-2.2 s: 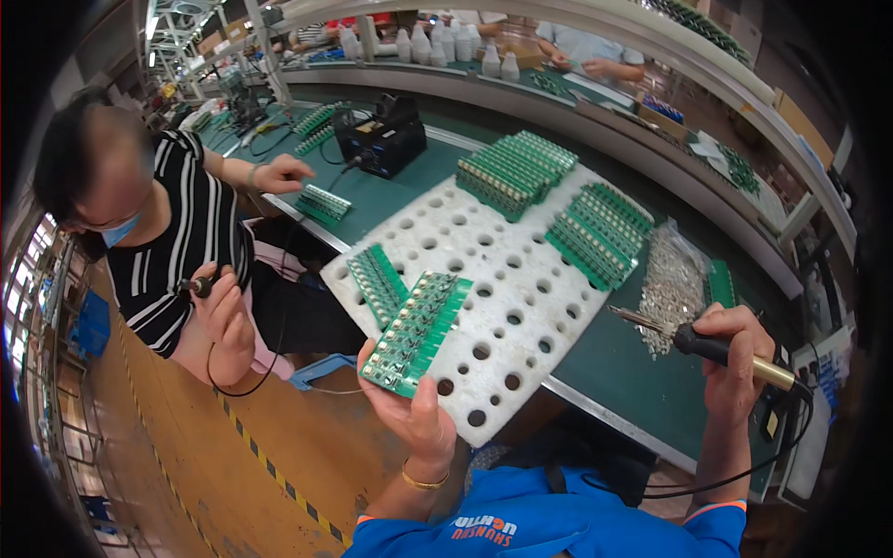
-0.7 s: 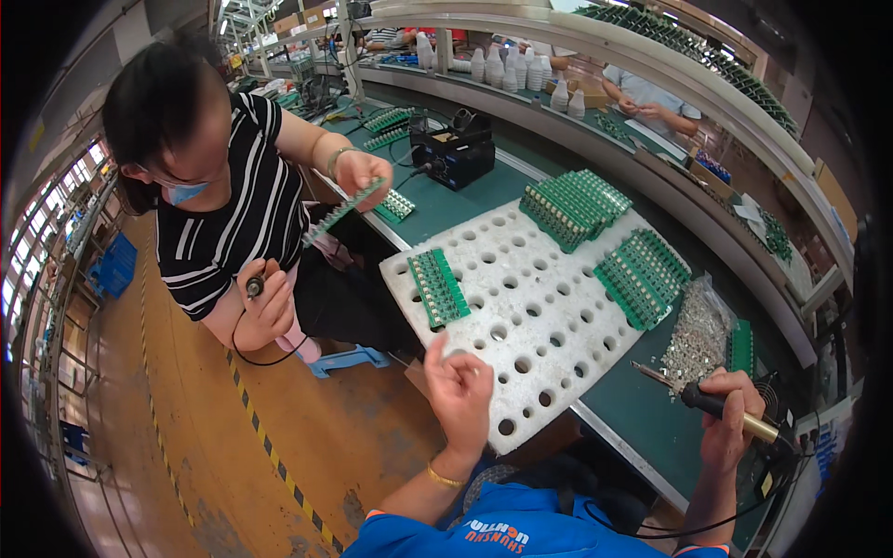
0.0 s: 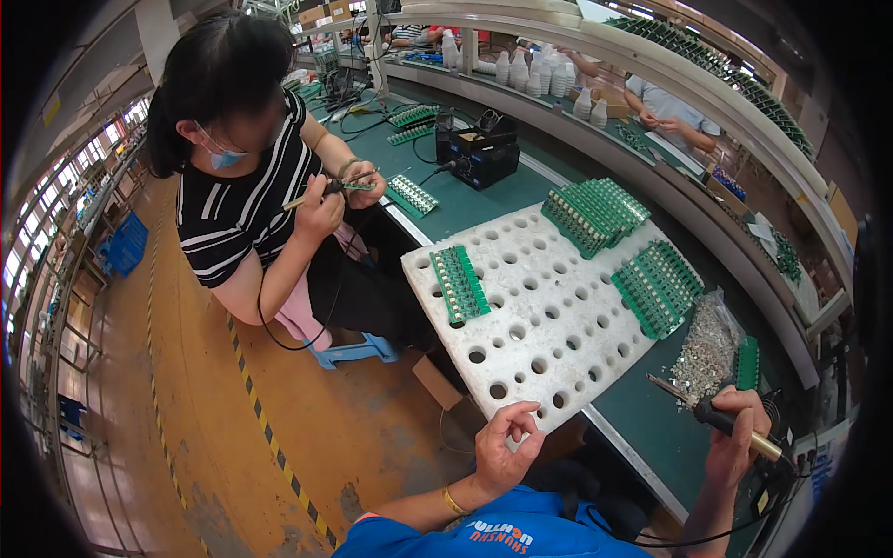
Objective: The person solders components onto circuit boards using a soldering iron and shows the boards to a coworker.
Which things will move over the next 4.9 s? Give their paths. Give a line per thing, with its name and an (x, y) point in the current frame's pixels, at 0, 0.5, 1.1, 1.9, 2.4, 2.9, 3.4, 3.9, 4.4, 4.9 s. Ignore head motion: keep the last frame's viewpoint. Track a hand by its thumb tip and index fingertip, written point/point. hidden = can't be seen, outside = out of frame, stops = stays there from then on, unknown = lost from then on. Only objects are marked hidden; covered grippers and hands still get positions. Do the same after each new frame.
soldering iron: (717, 417) (715, 417) (713, 422) (716, 423) (718, 428) (719, 433) (718, 431) (723, 424) (724, 432) (743, 477)
green circuit board panel: (459, 285) (459, 285) (459, 285) (459, 285) (459, 285) (459, 285) (464, 283) (466, 276) (528, 314) (658, 435)
thin solder wire: (442, 425) (446, 422) (456, 422) (460, 421) (469, 421) (395, 318) hidden hidden hidden hidden
left hand: (540, 431)/(532, 404) (536, 431)/(531, 406) (532, 431)/(527, 406) (536, 430)/(533, 405) (541, 432)/(541, 407) (444, 340)/(434, 325) (474, 319)/(438, 283) (473, 308)/(441, 273) (511, 364)/(472, 305) (611, 482)/(609, 411)
right hand: (747, 409)/(717, 405) (746, 411)/(715, 406) (745, 416)/(713, 409) (745, 418)/(715, 410) (750, 423)/(719, 417) (752, 434)/(722, 428) (746, 431)/(715, 427) (748, 423)/(719, 420) (751, 430)/(721, 428) (772, 481)/(747, 468)

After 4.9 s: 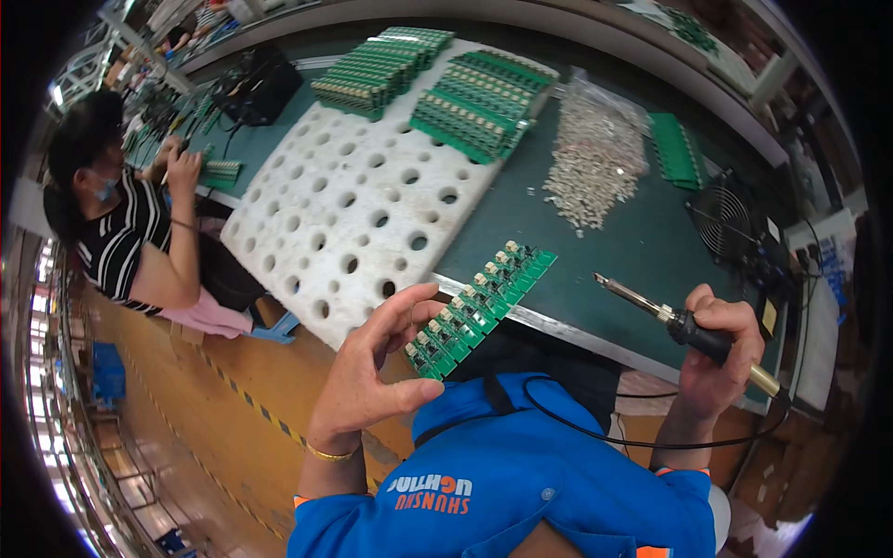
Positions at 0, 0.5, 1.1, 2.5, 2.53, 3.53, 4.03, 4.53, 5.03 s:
soldering iron: (696, 336) (695, 355) (648, 372) (643, 376) (643, 377) (671, 344) (652, 355) (645, 350) (629, 314)
green circuit board panel: (479, 311) (551, 306) (556, 275) (544, 263) (543, 263) (545, 286) (542, 274) (551, 270) (486, 260)
left hand: (442, 390)/(429, 289) (519, 365)/(512, 280) (533, 350)/(528, 256) (521, 338)/(517, 246) (520, 337)/(516, 245) (522, 351)/(507, 261) (525, 348)/(507, 253) (517, 342)/(515, 251) (481, 340)/(436, 240)
right hand: (752, 348)/(703, 316) (742, 363)/(691, 338) (637, 387)/(640, 373) (625, 386)/(634, 372) (624, 385)/(634, 370) (674, 359)/(667, 336) (642, 366)/(645, 346) (632, 361)/(637, 340) (634, 321)/(627, 306)

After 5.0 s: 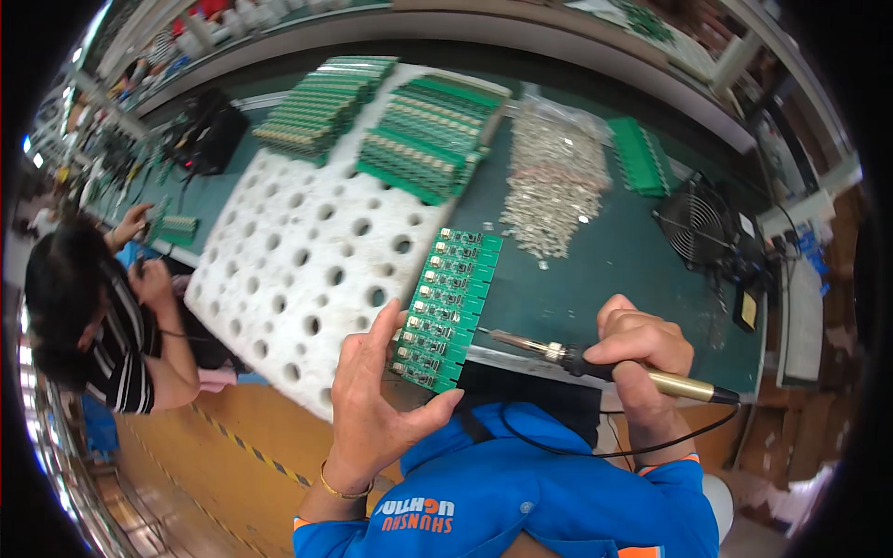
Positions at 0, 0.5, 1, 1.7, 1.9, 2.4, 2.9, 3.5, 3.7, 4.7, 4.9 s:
soldering iron: (597, 365) (504, 410) (480, 421) (436, 374) (439, 372) (449, 357) (471, 362) (480, 339) (485, 338) (506, 333) (506, 327)
green circuit board panel: (446, 310) (342, 363) (238, 302) (229, 266) (229, 266) (226, 268) (225, 271) (225, 271) (225, 271) (218, 257) (216, 258)
left hand: (449, 393)/(391, 302) (329, 455)/(285, 372) (237, 362)/(217, 335) (227, 310)/(211, 287) (225, 311)/(212, 291) (221, 305)/(210, 288) (199, 306)/(202, 311) (208, 303)/(206, 306) (210, 303)/(206, 306) (228, 279)/(217, 272) (225, 283)/(214, 274)
right hand: (604, 372)/(595, 357) (538, 432)/(513, 390) (496, 423)/(481, 404) (443, 376)/(441, 360) (447, 373)/(448, 355) (458, 359)/(459, 346) (484, 363)/(482, 348) (496, 335)/(494, 327) unknown

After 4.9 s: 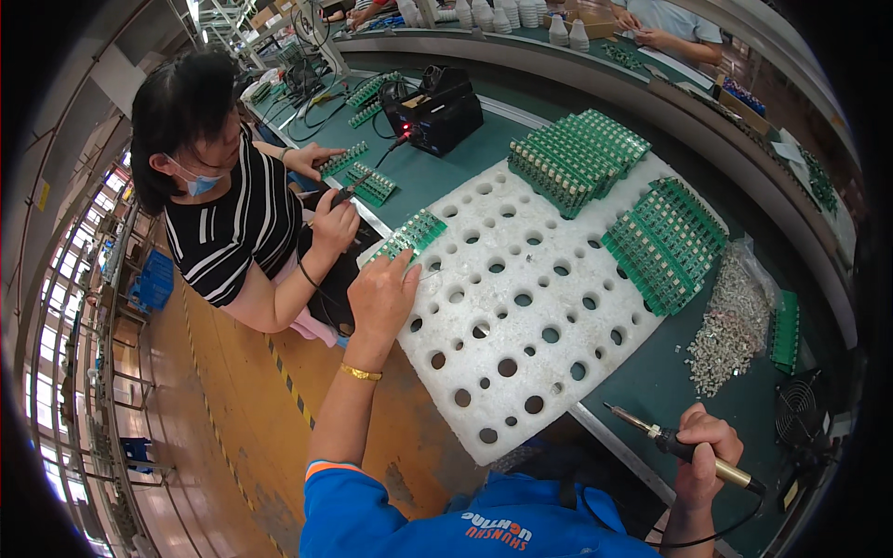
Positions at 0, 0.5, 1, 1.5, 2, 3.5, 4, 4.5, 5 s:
green circuit board panel: (409, 239) (404, 250) (405, 254) (418, 267) (422, 274) (426, 281) (427, 279) (444, 222) (426, 213)
left hand: (415, 270)/(407, 254) (398, 290)/(358, 261) (392, 292)/(367, 272) (393, 313)/(376, 287) (393, 321)/(378, 293) (396, 327)/(382, 295) (400, 325)/(386, 294) (429, 256)/(400, 229) (424, 248)/(414, 220)

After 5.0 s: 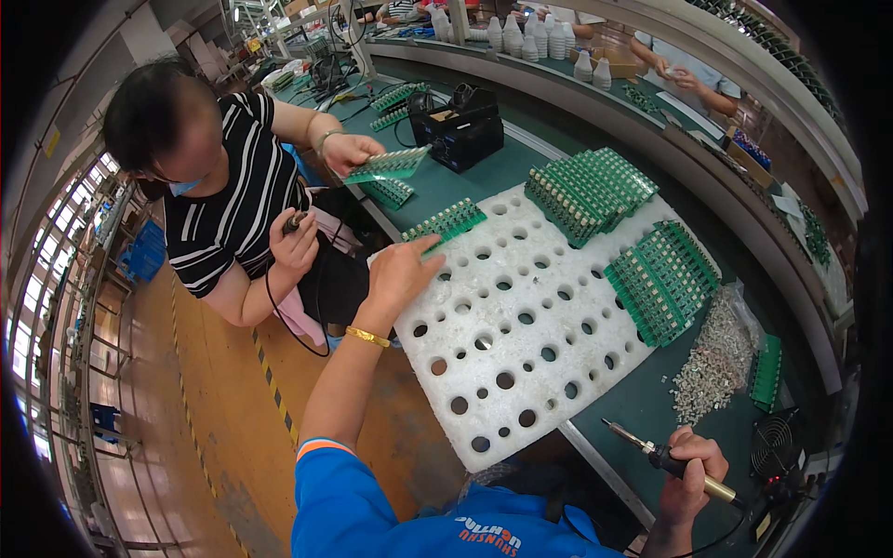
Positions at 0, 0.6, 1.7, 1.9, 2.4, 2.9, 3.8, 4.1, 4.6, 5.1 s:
soldering iron: (674, 463) (691, 475) (712, 474) (715, 476) (711, 485) (714, 488) (733, 479) stops
green circuit board panel: (386, 165) (386, 165) (508, 256) (508, 255) (477, 306) (597, 478) (698, 473) stops
green circuit board panel: (444, 225) (398, 157) (398, 157) (398, 157) (398, 157) hidden hidden hidden hidden hidden
thin solder wire: hidden hidden (493, 194) (489, 197) (514, 285) (542, 431) (644, 409) (638, 410) stops
left hand: (434, 258)/(428, 230) (467, 264)/(474, 269) (507, 244)/(482, 230) (511, 246)/(487, 239) (476, 289)/(470, 300) (583, 456)/(587, 461) (662, 429)/(667, 448) (657, 423)/(665, 448) (648, 415)/(663, 445) (652, 417)/(666, 444)
right hand: (694, 462)/(677, 454) (713, 480)/(697, 468) (730, 476)/(711, 469) (733, 478)/(714, 471) (734, 487)/(712, 478) (716, 528)/(703, 495) (718, 486)/(733, 474) stops

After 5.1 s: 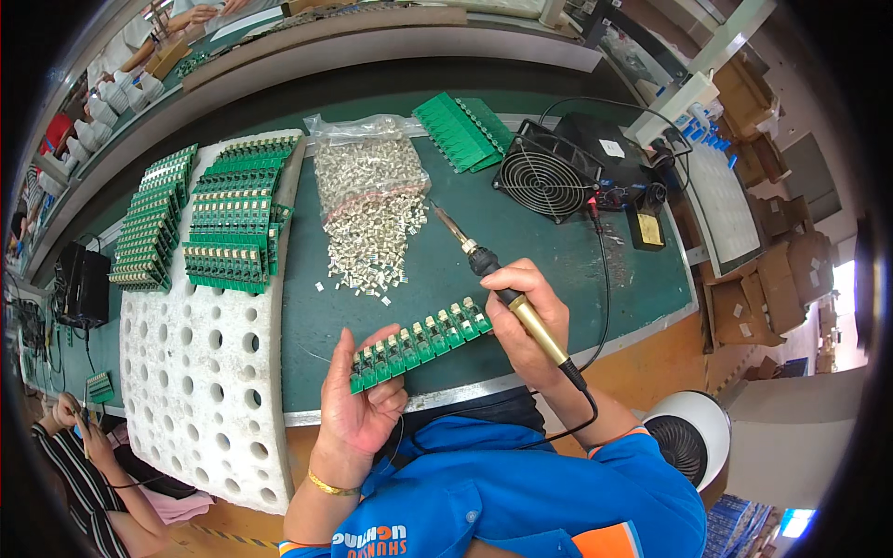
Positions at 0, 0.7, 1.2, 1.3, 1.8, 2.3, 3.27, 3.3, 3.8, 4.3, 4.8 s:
soldering iron: (498, 282) (531, 360) (517, 370) (514, 369) (504, 377) (509, 385) (499, 376) (498, 376) (492, 376) (515, 377) (510, 372)
green circuit board panel: (420, 345) (367, 350) (367, 356) (366, 358) (364, 362) (358, 361) (356, 361) (355, 362) (353, 368) (347, 361) (352, 360)
thin solder wire: (317, 356) (296, 411) (280, 458) (280, 460) (295, 481) (290, 469) (264, 440) (264, 440) (288, 474) (260, 439) hidden
left hand: (342, 332)/(393, 329) (316, 370)/(328, 331) (320, 387)/(319, 343) (321, 390)/(319, 345) (323, 406)/(312, 358) (314, 403)/(308, 354) (299, 389)/(311, 344) (299, 391)/(310, 346) (309, 409)/(305, 361) (293, 390)/(303, 346) (289, 379)/(308, 342)
right hand: (489, 303)/(486, 282) (541, 376)/(531, 358) (516, 380)/(504, 368) (515, 380)/(502, 370) (500, 387)/(491, 377) (506, 391)/(496, 383) (501, 387)/(490, 380) (499, 387)/(489, 380) (495, 386)/(482, 378) (516, 388)/(506, 376) (513, 385)/(500, 371)

